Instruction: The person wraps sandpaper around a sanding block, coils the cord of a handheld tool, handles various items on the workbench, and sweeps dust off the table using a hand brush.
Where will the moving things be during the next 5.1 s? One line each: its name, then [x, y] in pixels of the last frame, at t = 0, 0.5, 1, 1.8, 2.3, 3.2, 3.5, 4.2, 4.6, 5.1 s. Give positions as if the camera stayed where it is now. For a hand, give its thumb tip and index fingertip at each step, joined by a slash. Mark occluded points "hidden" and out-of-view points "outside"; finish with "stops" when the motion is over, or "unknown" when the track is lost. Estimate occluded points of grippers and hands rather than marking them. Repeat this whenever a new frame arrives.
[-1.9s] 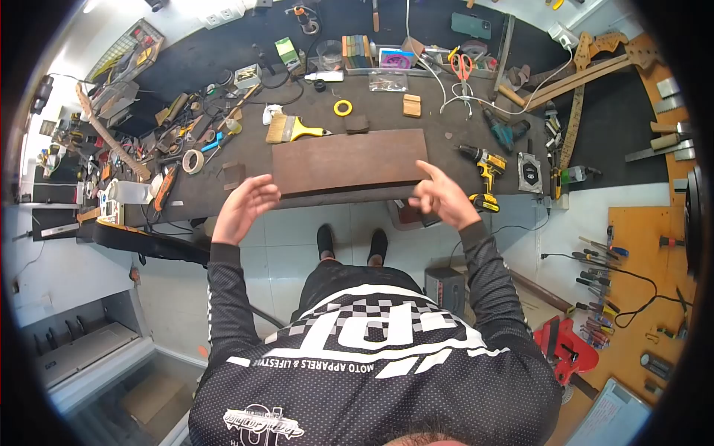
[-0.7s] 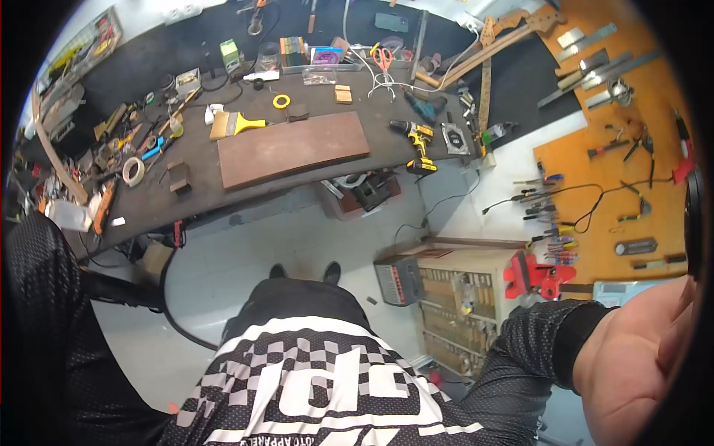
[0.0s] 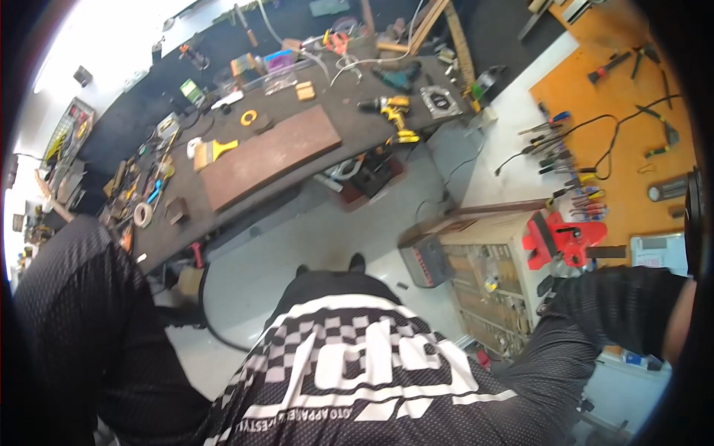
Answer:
teal cordless drill: [396, 78] [396, 78] [396, 78] [396, 78] [396, 78] [394, 72] [407, 60] [195, 228] [119, 304] [51, 308]
left hand: outside/[248, 445] outside/[593, 228] [330, 177]/[338, 173] [363, 139]/[356, 130] [363, 140]/[353, 133] [363, 138]/[354, 136] [378, 139]/[372, 138] [217, 255]/[198, 249] [137, 311]/[132, 316] [62, 315]/[62, 321]

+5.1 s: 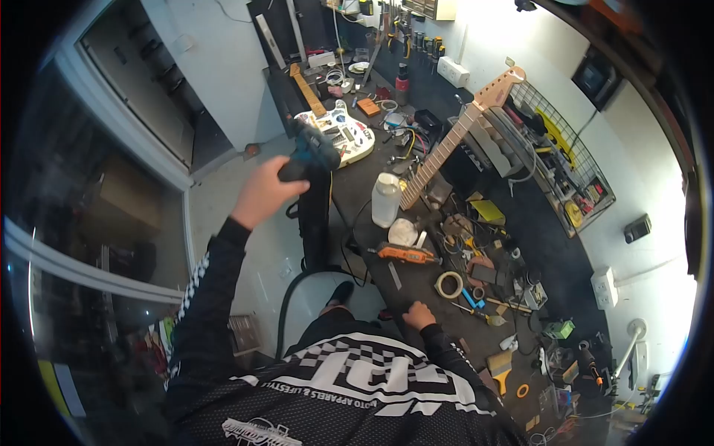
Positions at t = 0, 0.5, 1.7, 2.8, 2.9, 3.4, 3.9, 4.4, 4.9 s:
teal cordless drill: [314, 149] [374, 93] [396, 105] [396, 105] [396, 105] [396, 105] [396, 105] hidden hidden
black rubber mallet: hidden [442, 242] [454, 167] [380, 98] [380, 99] [381, 95] [381, 95] hidden hidden
small metal bits: hidden hidden hidden [411, 169] [411, 169] [395, 153] [365, 125] [359, 363] outside
left hand: [306, 184]/[293, 168] [365, 101]/[361, 98] [398, 109]/[400, 112] [371, 101]/[374, 96] [369, 102]/[373, 97] [370, 101]/[375, 93] [356, 124]/[368, 115] [351, 360]/[354, 356] outside
right hand: [402, 315]/[413, 308] [434, 261]/[441, 259] [442, 182]/[453, 176] [399, 187]/[404, 185] [399, 186]/[403, 183] [403, 157]/[405, 158] [366, 126]/[373, 113] [352, 388]/[360, 389] outside

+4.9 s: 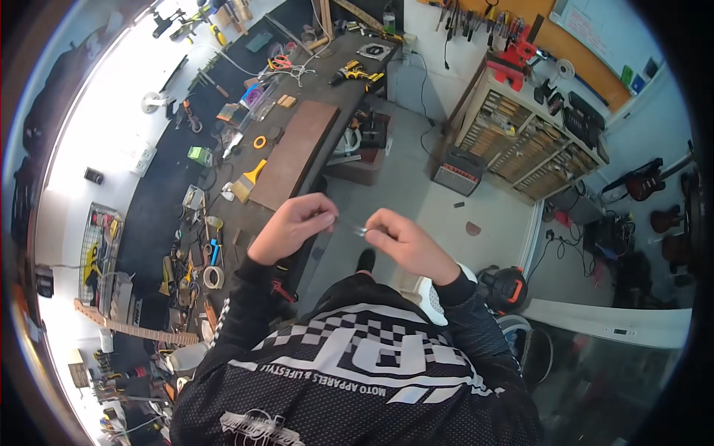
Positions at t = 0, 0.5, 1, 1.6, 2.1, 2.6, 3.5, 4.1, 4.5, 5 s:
small metal bits: [360, 231] [429, 121] [493, 119] [500, 122] [498, 129] [495, 135] [495, 135] [509, 148] [511, 128] [512, 97]
small clear box with yellow label: hidden hidden hidden hidden [520, 99] [520, 99] [520, 99] [520, 99] [520, 108] [512, 57]
clear plastic drawer with packets: hidden hidden [505, 100] [499, 114] [499, 116] stops
left hand: [330, 218]/[334, 221] [410, 106]/[409, 107] [432, 97]/[423, 103] [450, 107]/[450, 104] [452, 114]/[450, 112] [448, 122]/[445, 120] [450, 136]/[447, 134] [457, 130]/[454, 129] [460, 130]/[457, 129] [504, 90]/[500, 74]
right hand: [368, 236]/[369, 236] [435, 117]/[432, 121] [501, 110]/[497, 108] [507, 114]/[503, 112] [499, 127]/[497, 126] [498, 126]/[496, 124] [499, 128]/[499, 126] [508, 145]/[512, 146] [505, 133]/[514, 132] [510, 91]/[498, 92]

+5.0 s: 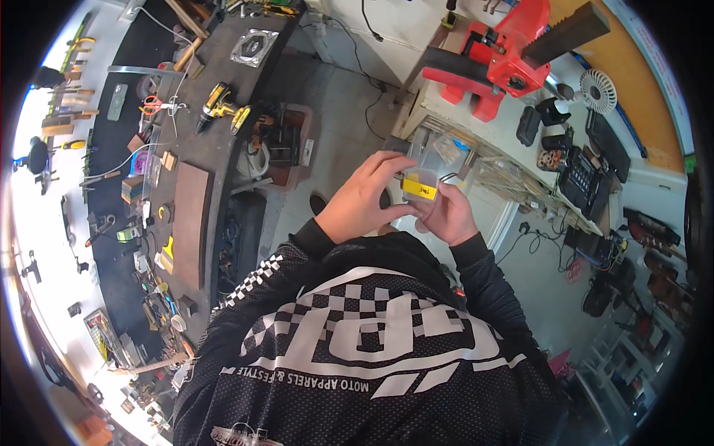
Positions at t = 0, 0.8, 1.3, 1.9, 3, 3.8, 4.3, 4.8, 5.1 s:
small metal bits: [448, 177] [433, 193] [524, 179] [510, 156] [431, 188] [443, 162] [437, 167] [462, 150] [454, 150]
small clear box with yellow label: [419, 186] [404, 192] [509, 160] [504, 133] stops
left hand: [407, 207]/[411, 165] [394, 211]/[393, 167] [393, 222]/[401, 190] [383, 221]/[391, 195] [368, 225]/[371, 209] [366, 229]/[368, 214] stops
right hand: [440, 179]/[415, 173] [412, 198]/[406, 190] [507, 167]/[503, 169] [494, 148]/[493, 153] [440, 174]/[437, 169] [448, 145]/[447, 136] [440, 165]/[443, 161] [464, 162]/[465, 150] [461, 178]/[460, 169]

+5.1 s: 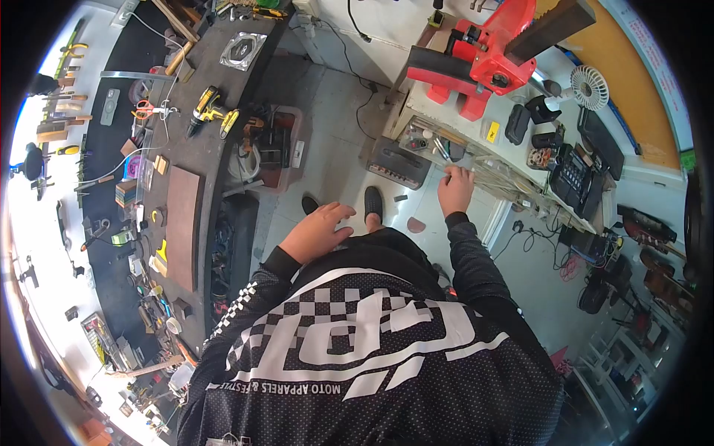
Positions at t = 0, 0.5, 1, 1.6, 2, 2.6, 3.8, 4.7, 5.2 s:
white charging cable: hidden hidden hidden [160, 122] [160, 122] [160, 122] [160, 122] [160, 122] [139, 152]
left hand: [350, 232]/[352, 215] [339, 232]/[339, 215] [292, 250]/[289, 235] [230, 272]/[228, 265] [213, 280]/[210, 274] [222, 282]/[220, 277] unknown
right hand: [449, 178]/[448, 169] [441, 158]/[445, 149] [384, 193]/[377, 187] [322, 194]/[322, 191] [278, 214]/[281, 214] [237, 174]/[233, 174] [220, 125]/[226, 106] [129, 144]/[131, 136] [59, 202]/[56, 198]

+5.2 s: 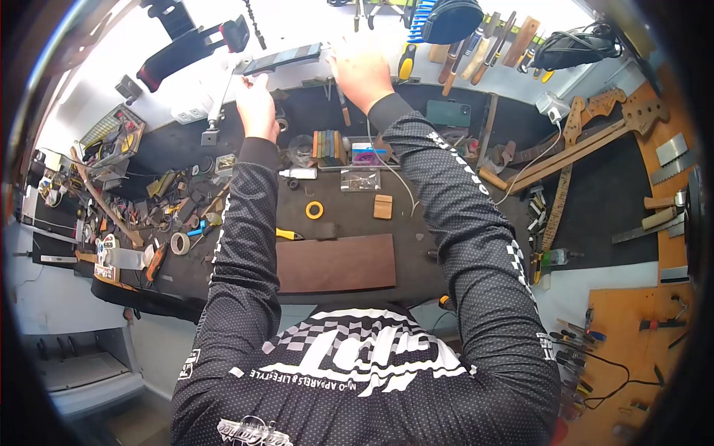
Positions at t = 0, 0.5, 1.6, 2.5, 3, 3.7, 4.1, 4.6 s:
yellow and black cordless drill: [444, 284] [444, 284] [444, 284] [444, 284] [444, 284] [480, 279] [425, 194] [274, 56]
black smartphone: [282, 59] [292, 59] [446, 113] stops
white charging cable: [411, 201] [418, 199] [447, 189] [451, 179] [463, 176] stops
left hand: [264, 76]/[254, 71] [265, 71]/[257, 61] [429, 106]/[420, 107] [432, 116]/[421, 106] [430, 123]/[413, 108] [392, 252]/[395, 237] [341, 267]/[344, 253] [291, 280]/[292, 271]
right hand: [330, 61]/[335, 48] [340, 59]/[342, 51] [473, 108]/[474, 106] [470, 116]/[475, 104] [491, 132]/[501, 113] [473, 301]/[484, 293] [422, 234]/[436, 203] [266, 95]/[288, 75]

